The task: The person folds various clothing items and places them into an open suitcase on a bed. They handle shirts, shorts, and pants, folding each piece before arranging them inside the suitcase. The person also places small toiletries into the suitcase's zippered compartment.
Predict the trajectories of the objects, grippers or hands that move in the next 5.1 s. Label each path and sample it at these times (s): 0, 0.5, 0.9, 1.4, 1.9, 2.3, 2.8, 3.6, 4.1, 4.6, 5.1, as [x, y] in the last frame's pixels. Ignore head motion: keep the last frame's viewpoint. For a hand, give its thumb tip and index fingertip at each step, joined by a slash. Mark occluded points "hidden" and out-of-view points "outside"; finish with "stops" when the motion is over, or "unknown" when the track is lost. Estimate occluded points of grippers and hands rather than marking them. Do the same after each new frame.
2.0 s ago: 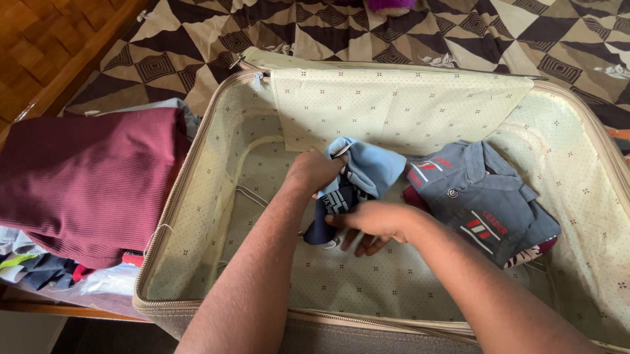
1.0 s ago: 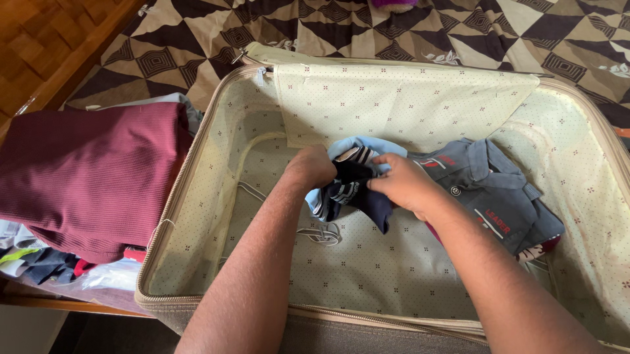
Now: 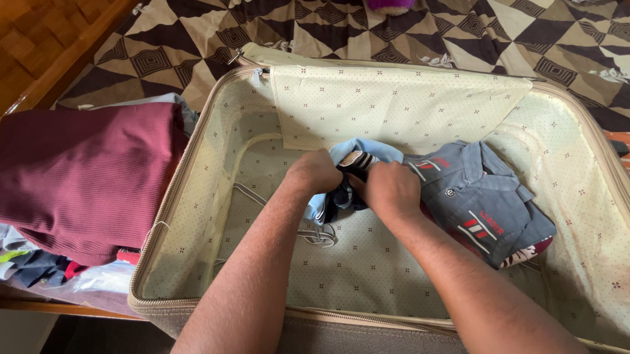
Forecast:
light blue and navy garment: [349, 177] [351, 176] [353, 181] [355, 180] [354, 179] [355, 178] [355, 177] [354, 181] [351, 179] [357, 172] [379, 154]
left hand: [334, 176]/[327, 170] [343, 182]/[326, 170] [346, 192]/[322, 157] [337, 180]/[342, 143] [331, 175]/[339, 154] [332, 175]/[337, 159] [348, 184]/[330, 159] [352, 188]/[323, 179] [354, 174]/[335, 175] [348, 136]/[336, 153] [336, 114]/[340, 141]
right hand: [350, 181]/[374, 185] [355, 185]/[366, 181] [356, 159]/[354, 160] [368, 173]/[363, 164] [364, 187]/[364, 177] [365, 185]/[366, 179] [349, 182]/[369, 189] [368, 179]/[366, 161] [367, 182]/[371, 164] [343, 202]/[370, 156] [378, 167]/[402, 131]

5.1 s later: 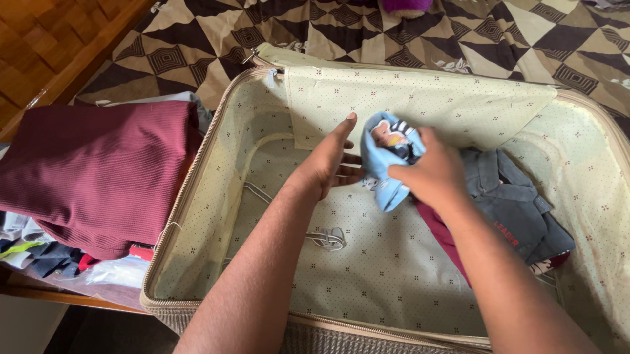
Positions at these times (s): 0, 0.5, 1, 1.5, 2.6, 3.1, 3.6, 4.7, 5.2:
light blue and navy garment: [391, 157] [407, 122] [391, 112] [40, 54] [25, 121] [37, 138] stops
grey shirt and pants set: [507, 205] [507, 205] [507, 205] [507, 205] [507, 205] [507, 205] [492, 207] [398, 159] [373, 200]
left hand: [351, 116]/[353, 143] [394, 130]/[386, 123] [385, 134]/[352, 106] outside outside [420, 175]/[414, 166] [394, 237]/[387, 207] [381, 123]/[396, 136] [388, 160]/[377, 175]
right hand: [391, 171]/[417, 135] [424, 143]/[415, 127] [408, 151]/[387, 143] [384, 171]/[376, 174] [385, 182]/[384, 180] [479, 155]/[488, 156] [464, 191]/[504, 164] [439, 150]/[422, 135] [393, 151]/[378, 173]

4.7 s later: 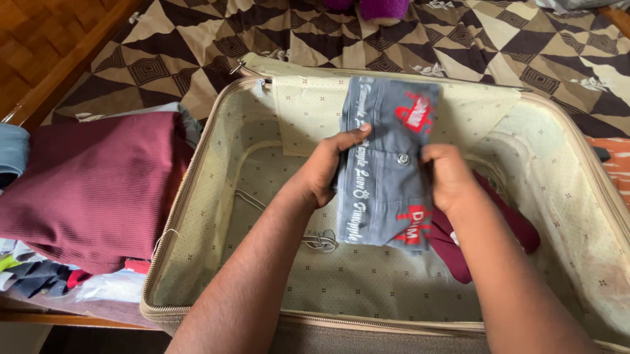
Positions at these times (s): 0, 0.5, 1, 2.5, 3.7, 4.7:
grey shirt and pants set: [387, 164] [366, 205] [363, 200] [372, 210] stops
left hand: [366, 129]/[380, 141] [374, 165]/[363, 180] [351, 156]/[354, 180] [328, 175]/[324, 168] [294, 171]/[292, 167] [303, 184]/[282, 170]
right hand: [421, 153]/[404, 140] [378, 155]/[364, 178] [371, 166]/[361, 174] [407, 189]/[400, 182] [401, 215]/[411, 202] [408, 206]/[414, 195]

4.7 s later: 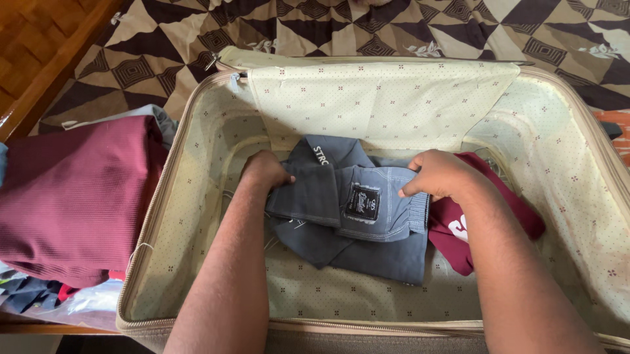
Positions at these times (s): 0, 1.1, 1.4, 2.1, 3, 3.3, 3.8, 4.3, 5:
grey shirt and pants set: [352, 206] [350, 206] [352, 208] [355, 205] [360, 204] [357, 211] [323, 203] [349, 195] [342, 183]
left hand: [296, 179]/[274, 165] [275, 161]/[266, 157] [285, 170]/[262, 156] [309, 163]/[287, 162] [325, 156]/[314, 156] [363, 137]/[358, 157] [314, 178]/[314, 173] [340, 148]/[346, 164] [330, 170]/[319, 157]
right hand: [402, 195]/[409, 183] [408, 196]/[414, 178] [408, 189]/[433, 183] [403, 198]/[407, 188] [392, 178]/[387, 166] [361, 167]/[356, 159] [378, 152]/[370, 141] [350, 206]/[366, 200] [395, 144]/[388, 141]

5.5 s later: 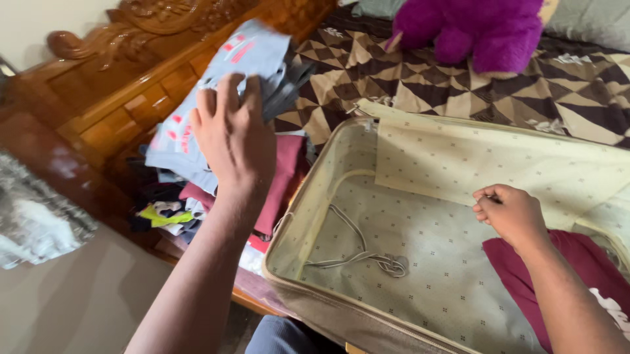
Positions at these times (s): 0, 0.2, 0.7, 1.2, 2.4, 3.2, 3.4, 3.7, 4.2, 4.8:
grey shirt and pants set: [224, 103] [220, 170] [237, 170] stops
maroon shirt with white lettering: [561, 290] [561, 290] [561, 290] [551, 279] [506, 246] [529, 274] [526, 274] [500, 263] [438, 247] [434, 226]
white pants with striped waistband: hidden hidden hidden hidden [513, 214] [506, 270] [500, 276] [480, 263] [422, 233] [422, 226]
left hand: [259, 110]/[257, 94] [256, 168]/[257, 153] [345, 163]/[337, 143] [456, 235]/[441, 221] [470, 189]/[443, 203] [465, 257]/[446, 241] [470, 262]/[457, 243] [452, 241]/[451, 232] [423, 209]/[406, 190] [460, 215]/[465, 176]
right hand: [483, 200]/[475, 200] [475, 203]/[471, 205] [511, 223]/[513, 227] [532, 251]/[570, 239] [540, 200]/[537, 182] [557, 233]/[579, 233] [535, 220]/[559, 221] [519, 211]/[535, 212] [489, 230]/[510, 222] [483, 216]/[478, 200]

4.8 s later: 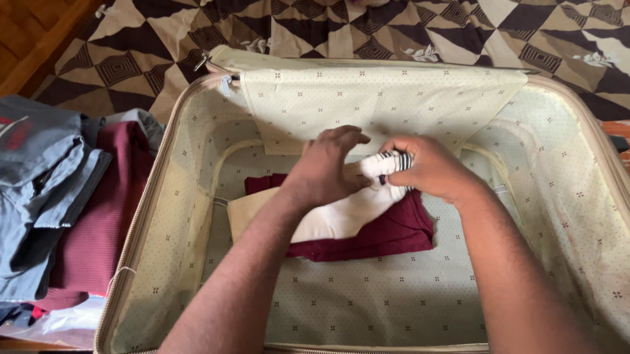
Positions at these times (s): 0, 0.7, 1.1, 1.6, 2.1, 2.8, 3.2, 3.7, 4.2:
maroon shirt with white lettering: [359, 231] [359, 231] [359, 231] [359, 231] [359, 231] [359, 231] [326, 220] [338, 226] [326, 215]
white pants with striped waistband: [330, 208] [394, 154] [355, 184] [370, 162] [385, 144] [369, 177] [376, 187] [384, 162] [392, 149]
left hand: [368, 190]/[365, 141] [332, 182]/[325, 176] [341, 170]/[348, 178] [320, 124]/[313, 139] [327, 135]/[329, 139] [320, 169]/[296, 167] [302, 202]/[271, 183] [296, 206]/[282, 194] [280, 189]/[264, 176]
right hand: [391, 183]/[383, 164] [442, 126]/[454, 106] [353, 198]/[348, 158] [377, 171]/[378, 128] [432, 133]/[421, 107] [394, 148]/[391, 143] [390, 155]/[390, 152] [426, 130]/[414, 133] [445, 132]/[430, 123]

